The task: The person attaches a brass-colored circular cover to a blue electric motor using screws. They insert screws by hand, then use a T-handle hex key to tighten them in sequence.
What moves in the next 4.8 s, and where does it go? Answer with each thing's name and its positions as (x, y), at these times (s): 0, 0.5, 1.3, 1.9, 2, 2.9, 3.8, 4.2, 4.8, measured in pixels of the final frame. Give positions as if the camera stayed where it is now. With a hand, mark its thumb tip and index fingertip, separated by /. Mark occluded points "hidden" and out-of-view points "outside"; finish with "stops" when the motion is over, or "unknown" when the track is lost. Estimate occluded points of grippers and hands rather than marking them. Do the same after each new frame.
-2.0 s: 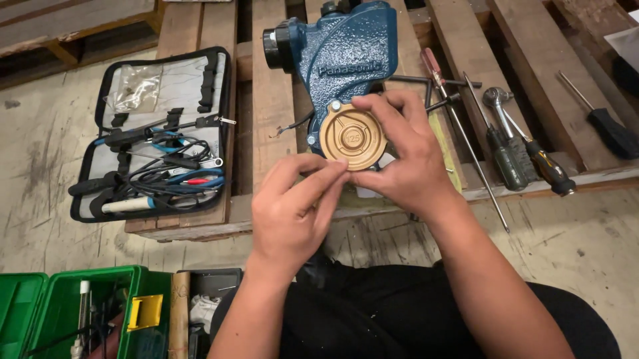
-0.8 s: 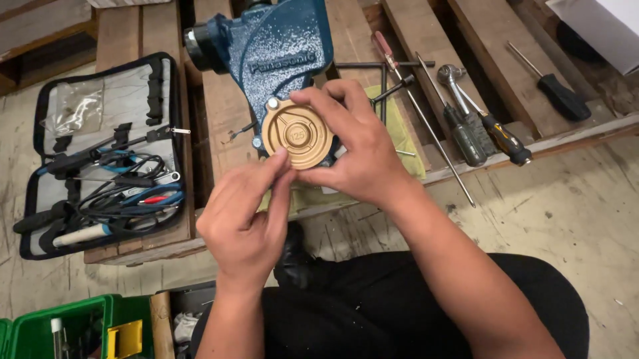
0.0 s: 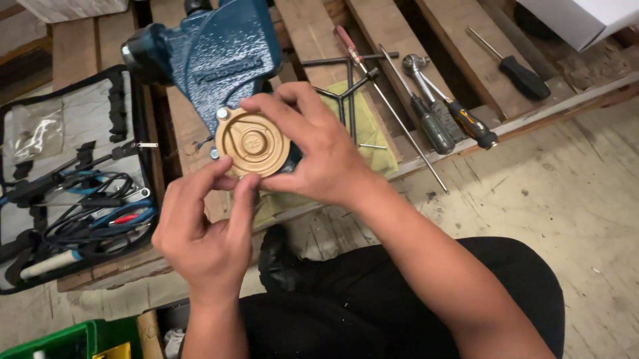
blue electric pump motor: (225, 68) (229, 65) (211, 72) (197, 76) (191, 70) (168, 71) (154, 75) (161, 77) (158, 80)
black Y-shaped socket wrench: (340, 97) (340, 97) (340, 97) (337, 115) (337, 94) (318, 43) (234, 19) (205, 72) (192, 95)
round brass cover: (253, 143) (254, 143) (240, 156) (228, 146) (223, 142) (196, 107) (201, 126) (210, 130) (210, 135)
left hand: (250, 172)/(227, 160) (248, 173)/(227, 163) (197, 112)/(163, 71) (193, 94)/(82, 63) (190, 94)/(79, 60) (182, 110)/(116, 61) (192, 138)/(163, 90) (201, 141)/(179, 92) (204, 146)/(173, 97)
right hand: (243, 177)/(245, 106) (242, 182)/(247, 104) (313, 106)/(287, 70) (337, 88)/(343, 93) (344, 61)/(352, 69) (316, 85)/(310, 80) (222, 53)/outside (223, 93)/(187, 89) (196, 75)/(169, 102)

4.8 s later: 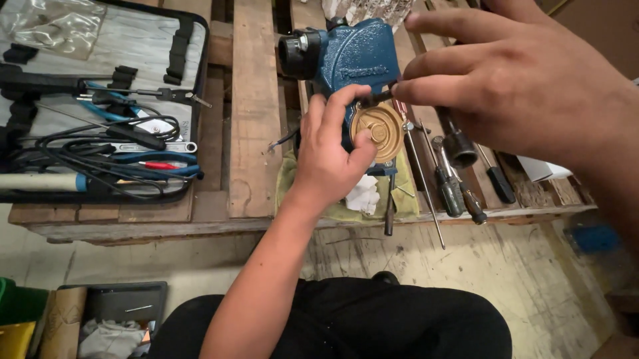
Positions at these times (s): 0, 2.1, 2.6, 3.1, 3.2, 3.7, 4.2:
blue electric pump motor: (355, 72) (346, 72) (353, 76) (349, 76) (352, 76) (311, 69) (356, 72)
black Y-shaped socket wrench: (434, 105) (405, 93) (424, 88) (341, 181) (326, 223) (292, 314) (498, 172)
round brass cover: (377, 133) (373, 130) (380, 135) (383, 133) (389, 127) (353, 110) (383, 132)
left hand: (362, 139)/(365, 91) (362, 140)/(359, 96) (369, 143)/(365, 87) (375, 136)/(377, 103) (379, 129)/(382, 108) (335, 118)/(341, 99) (366, 140)/(362, 85)
right hand: (443, 93)/(406, 99) (450, 65)/(470, 60) (405, 80)/(460, 119) (435, 104)/(374, 161) (397, 163)/(357, 192) (285, 319)/(281, 280) (565, 162)/(528, 162)

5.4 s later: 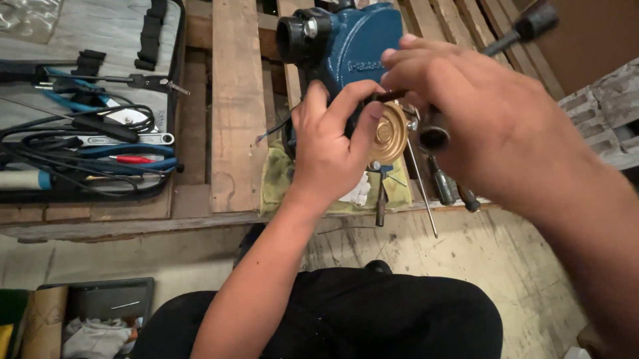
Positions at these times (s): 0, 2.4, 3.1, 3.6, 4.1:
blue electric pump motor: (357, 58) (364, 72) (373, 76) (372, 73) (366, 71)
black Y-shaped socket wrench: (444, 85) (455, 108) (470, 115) (471, 106) (449, 106)
round brass cover: (386, 132) (396, 142) (401, 147) (401, 143) (398, 139)
left hand: (375, 109)/(379, 89) (389, 120)/(392, 103) (397, 126)/(399, 105) (394, 123)/(396, 102) (389, 119)/(391, 100)
right hand: (438, 125)/(401, 80) (476, 144)/(429, 110) (492, 114)/(465, 60) (449, 55)/(437, 98) (465, 133)/(430, 89)

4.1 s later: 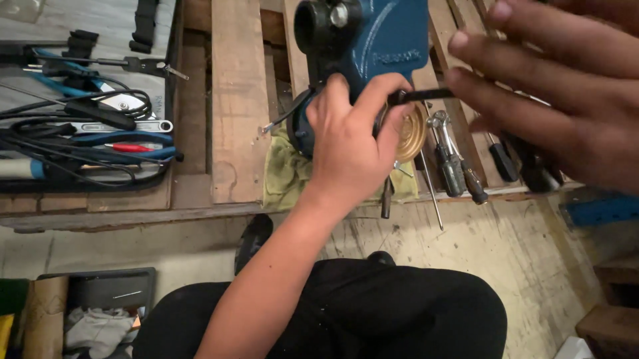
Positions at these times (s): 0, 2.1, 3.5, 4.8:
black Y-shaped socket wrench: (469, 94) (489, 89) (454, 96) (535, 129)
left hand: (401, 107)/(404, 86) (403, 107)/(403, 84) (403, 106)/(408, 85) (384, 115)/(392, 78)
right hand: (485, 123)/(450, 74) (495, 88)/(527, 110) (503, 84)/(521, 0) (501, 145)/(488, 122)

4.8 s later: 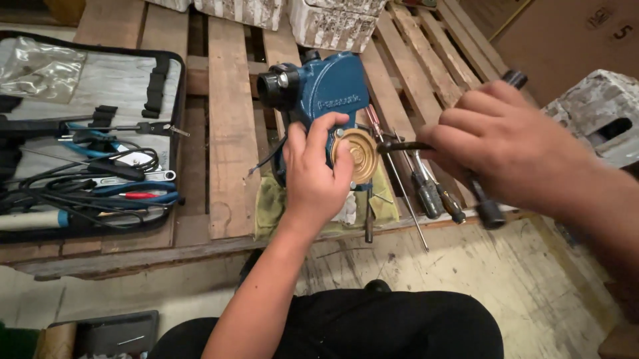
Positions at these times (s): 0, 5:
black Y-shaped socket wrench: (454, 148) (408, 138)
left hand: (342, 148)/(345, 120) (386, 142)/(395, 158)

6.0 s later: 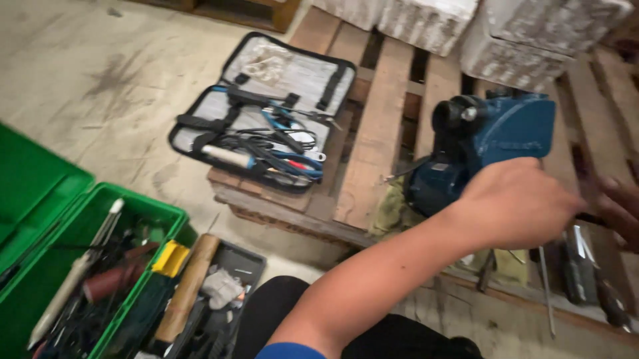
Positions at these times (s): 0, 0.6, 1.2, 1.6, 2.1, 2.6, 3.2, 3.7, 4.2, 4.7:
blue electric pump motor: (496, 140) (509, 139) (504, 142) (504, 138) (501, 132) (490, 131) (487, 131) (464, 136) (447, 138) (437, 136)
black Y-shaped socket wrench: (589, 194) (625, 212) (597, 206) (588, 225) (611, 203) (623, 192) (600, 157) (576, 125) (541, 99) (539, 112)
round brass cover: hidden hidden hidden hidden hidden hidden (515, 181) (495, 157) (479, 137) (465, 135)
left hand: (548, 210)/(570, 226) (596, 227)/(553, 222) (560, 227)/(520, 226) (567, 221)/(583, 180) (578, 213)/(547, 208) (595, 197)/(553, 192) (497, 162)/(452, 130) (455, 129)/(416, 89) (435, 122)/(395, 85) (423, 118)/(384, 87)
right hand: (611, 234)/(605, 199) (598, 224)/outside outside/(606, 239) (594, 219)/(621, 235) (613, 227)/outside (613, 182)/outside (584, 164)/(598, 190) (570, 121)/(602, 148) (559, 83)/(569, 108) (520, 121)/(549, 142)

